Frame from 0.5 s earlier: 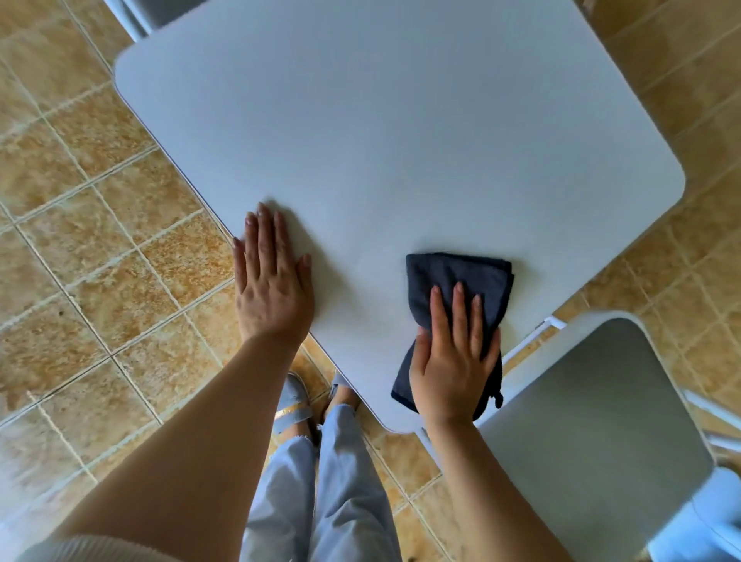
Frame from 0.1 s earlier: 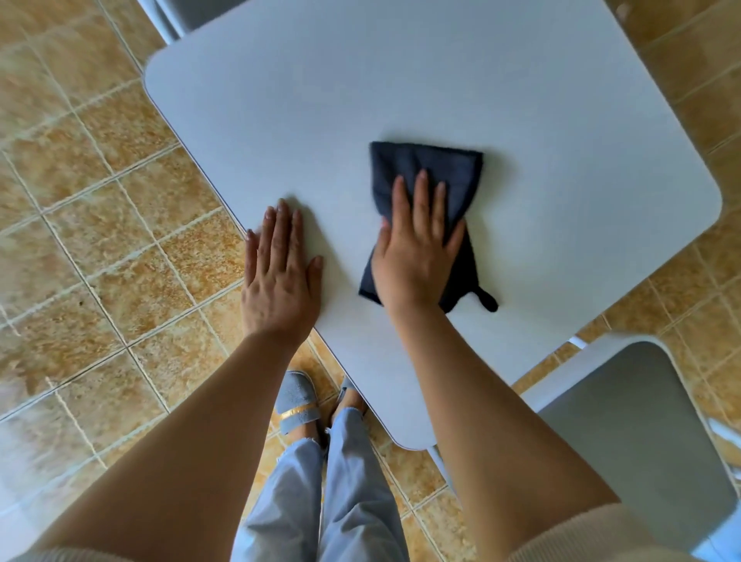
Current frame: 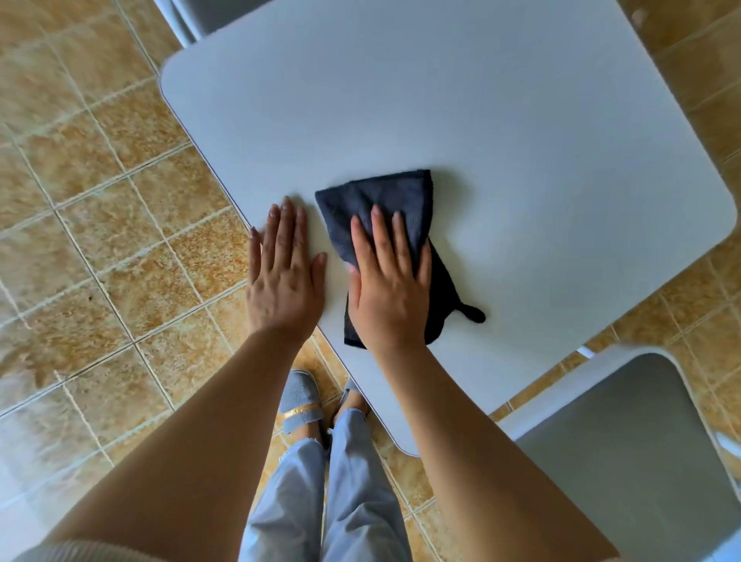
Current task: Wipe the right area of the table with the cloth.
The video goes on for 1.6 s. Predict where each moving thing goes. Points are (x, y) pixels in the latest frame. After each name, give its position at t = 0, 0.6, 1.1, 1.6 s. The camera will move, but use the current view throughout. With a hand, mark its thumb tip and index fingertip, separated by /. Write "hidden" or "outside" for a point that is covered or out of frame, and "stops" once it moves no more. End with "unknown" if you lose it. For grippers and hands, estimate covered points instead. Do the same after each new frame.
dark gray cloth: (388, 257) (386, 150) (341, 245) (406, 327)
left hand: (315, 249)/(289, 205) (275, 245)/(240, 210) (270, 243)/(239, 207) (388, 319)/(375, 271)
right hand: (358, 261)/(366, 221) (353, 152)/(363, 113) (319, 264)/(313, 225) (424, 322)/(444, 283)

